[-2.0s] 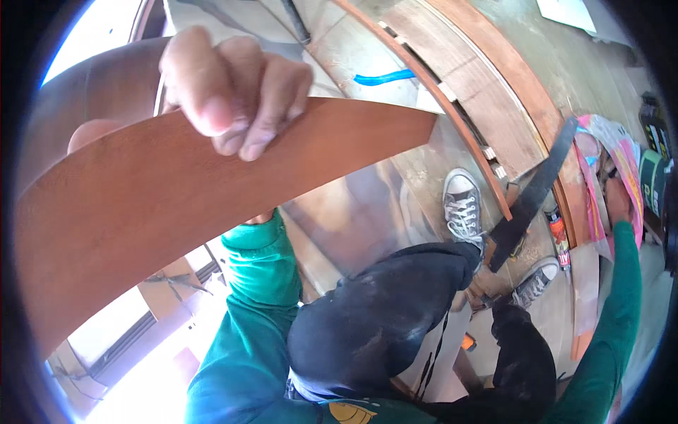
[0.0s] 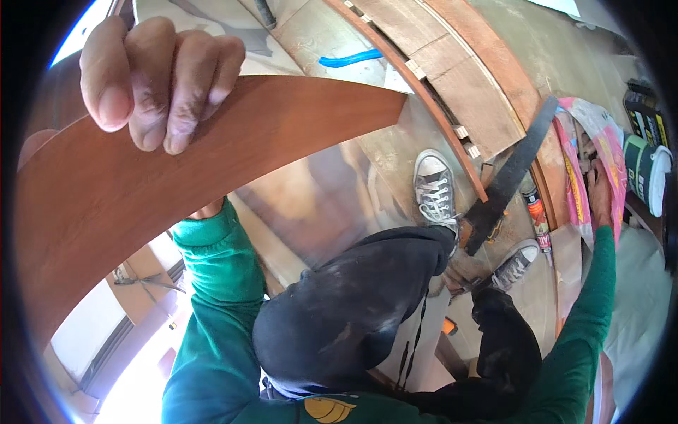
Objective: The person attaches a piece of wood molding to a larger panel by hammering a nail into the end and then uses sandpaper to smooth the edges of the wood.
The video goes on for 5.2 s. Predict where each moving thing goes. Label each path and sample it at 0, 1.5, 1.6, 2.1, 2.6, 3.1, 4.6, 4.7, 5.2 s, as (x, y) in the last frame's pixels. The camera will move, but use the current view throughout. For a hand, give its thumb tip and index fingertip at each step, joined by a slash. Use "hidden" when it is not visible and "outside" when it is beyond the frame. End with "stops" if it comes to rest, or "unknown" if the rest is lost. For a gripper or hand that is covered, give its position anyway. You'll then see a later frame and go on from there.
left hand: (56, 159)/(98, 140) (38, 159)/(54, 133) unknown
right hand: (593, 166)/(597, 158) (570, 380)/(568, 374) (567, 382)/(563, 376) (536, 421)/(536, 413) outside outside outside outside outside

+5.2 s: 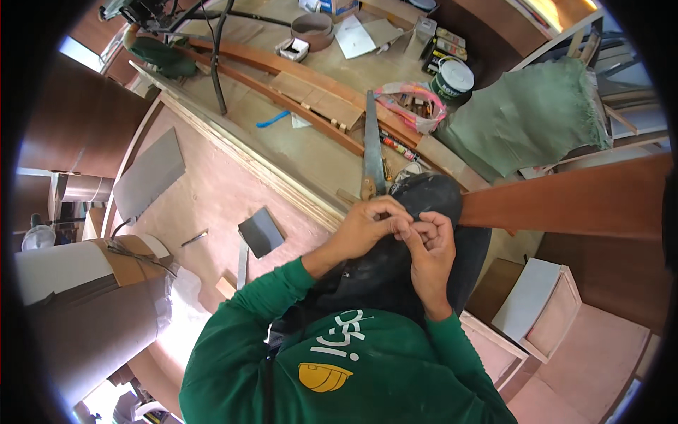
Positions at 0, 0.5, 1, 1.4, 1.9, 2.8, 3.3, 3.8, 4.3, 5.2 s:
reddish-brown wooden plank: (556, 201) (556, 201) (556, 201) (556, 201) (556, 201) (556, 201) (556, 201) (567, 207) (567, 204) (626, 325)
claw hammer with wooden handle: (350, 198) (350, 198) (370, 189) (379, 190) (368, 179) hidden (628, 270) (626, 305) (618, 351) (614, 395)
left hand: (403, 222)/(406, 217) (357, 175)/(354, 178) (355, 215)/(348, 201) (366, 208)/(363, 195) (342, 175)/(323, 166) (368, 243)/(389, 252) (410, 230)/(418, 230) (421, 182)/(420, 186) (603, 134)/(597, 106) unknown
right hand: (404, 229)/(419, 212) (445, 263)/(444, 257) (450, 271)/(446, 267) (440, 262)/(437, 257) (434, 263)/(432, 255) (508, 335)/(541, 294) (563, 187)/(580, 184) (562, 215)/(561, 203) (550, 233)/(550, 230) (557, 294)/(569, 263)

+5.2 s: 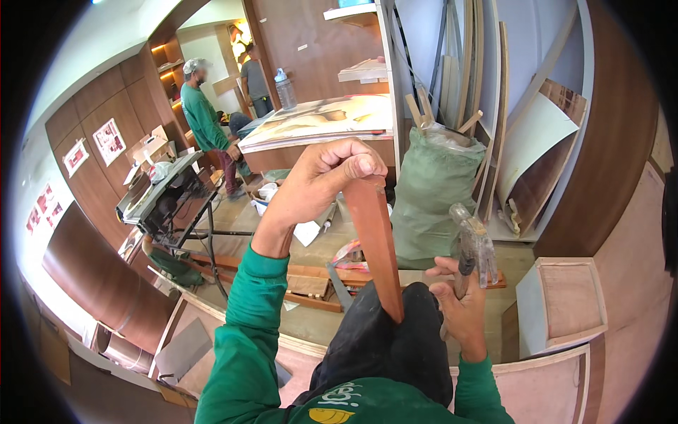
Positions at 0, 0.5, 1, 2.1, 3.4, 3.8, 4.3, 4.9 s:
claw hammer with wooden handle: (466, 267) (510, 235) (508, 148) (419, 126) (437, 115) (429, 117) (415, 118) (416, 124)
left hand: (371, 158)/(376, 173) (372, 162)/(373, 176) (370, 165)/(373, 179) (367, 178)/(371, 182) (372, 194)/(377, 186) (374, 195)/(380, 186) stops
right hand: (430, 285)/(440, 262) (508, 255)/(494, 238) (535, 169)/(511, 141) (460, 127)/(423, 104) (477, 123)/(439, 95) (470, 123)/(430, 95) (457, 115)/(412, 94) (459, 119)/(416, 97)

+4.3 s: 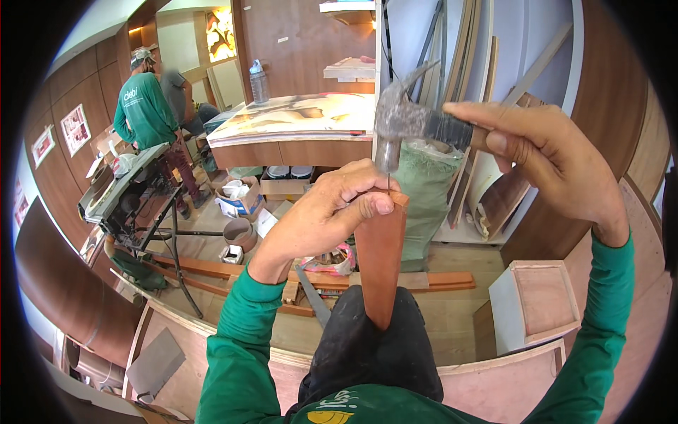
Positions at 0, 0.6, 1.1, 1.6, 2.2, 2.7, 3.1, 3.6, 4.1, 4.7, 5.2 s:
claw hammer with wooden handle: (456, 131) (456, 137) (466, 110) (448, 130) (458, 127) (492, 134) (496, 250) (465, 194) (453, 200) (453, 205) (462, 245)
left hand: (393, 207)/(392, 198) (392, 205)/(391, 200) (392, 205)/(390, 203) (392, 208)/(389, 200) (388, 203)/(402, 193) (380, 180)/(399, 185) (311, 164)/(324, 158) (315, 199)/(319, 182) (361, 185)/(373, 174) (357, 188)/(370, 178) (301, 211)/(305, 199)
right hand: (498, 136)/(456, 107) (500, 140)/(459, 110) (504, 125)/(463, 93) (496, 134)/(450, 104) (498, 137)/(459, 105) (530, 153)/(501, 114) (468, 259)/(466, 253) (417, 205)/(413, 176) (406, 199)/(407, 187) (401, 206)/(403, 192) (422, 236)/(427, 202)

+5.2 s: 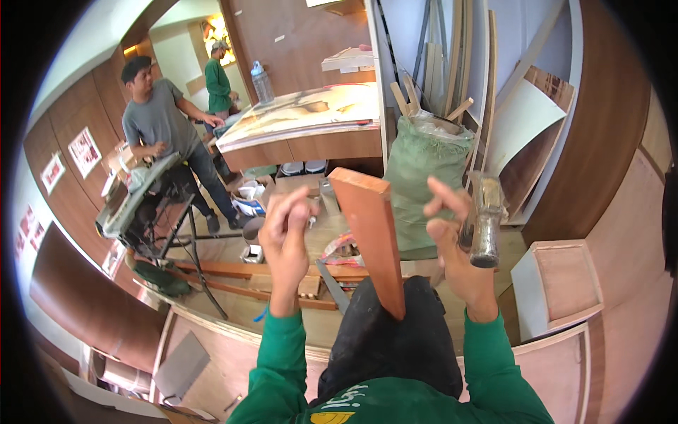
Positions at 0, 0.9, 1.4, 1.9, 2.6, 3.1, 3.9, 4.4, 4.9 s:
reddish-brown wooden plank: (375, 244) (375, 244) (387, 252) (349, 257) (277, 302) (261, 321) (275, 305) (272, 309) (263, 325)
claw hammer with wooden handle: (471, 231) (449, 326) (469, 340) (455, 320) (408, 317) (377, 315) (385, 310) (389, 306) (384, 254)
left hand: (303, 208)/(306, 195) (364, 287)/(316, 249) (388, 218)/(355, 167) (324, 210)/(281, 173) (203, 277)/(174, 254) (195, 292)/(166, 286) (203, 270)/(182, 258) (255, 302)/(247, 287) (251, 326)/(248, 302)
right hand: (427, 224)/(432, 187) (438, 332)/(441, 328) (458, 341)/(461, 343) (444, 321)/(448, 323) (403, 329)/(406, 327) (371, 327)/(373, 325) (368, 303)/(369, 310) (368, 298)/(369, 299) (366, 248)/(370, 246)

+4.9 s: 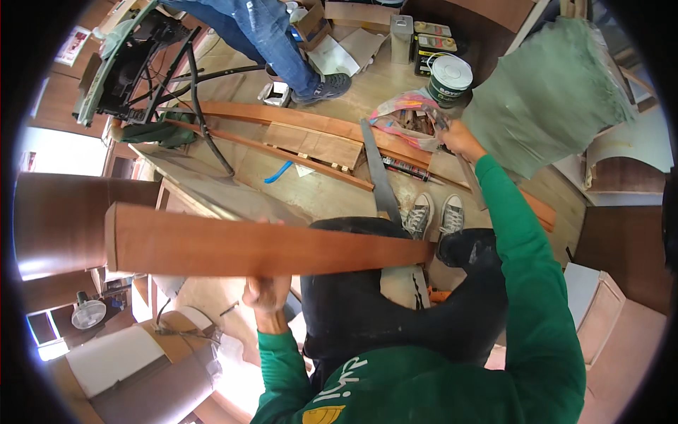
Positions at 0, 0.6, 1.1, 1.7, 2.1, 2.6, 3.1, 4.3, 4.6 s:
reddish-brown wooden plank: (270, 249) (271, 242) (196, 223) (261, 141) (342, 195) (345, 182) (335, 189) (373, 234) (372, 239)
claw hammer with wooden handle: (458, 152) (442, 145) hidden hidden hidden hidden hidden hidden hidden
left hand: (250, 287)/(247, 221) (264, 250)/(290, 206) (121, 253)/(158, 171) (143, 174)/(223, 94) (205, 220)/(229, 184) (233, 215)/(255, 188) (218, 232)/(239, 205) (224, 249)/(219, 246) (223, 252)/(219, 248)
right hand: (438, 133)/(443, 132) (435, 149)/(434, 141) (439, 209)/(456, 171) (509, 203)/(515, 193) (520, 250)/(521, 235) (512, 234)/(526, 236) (506, 231)/(514, 216) (476, 258)/(501, 215) (476, 259)/(500, 218)

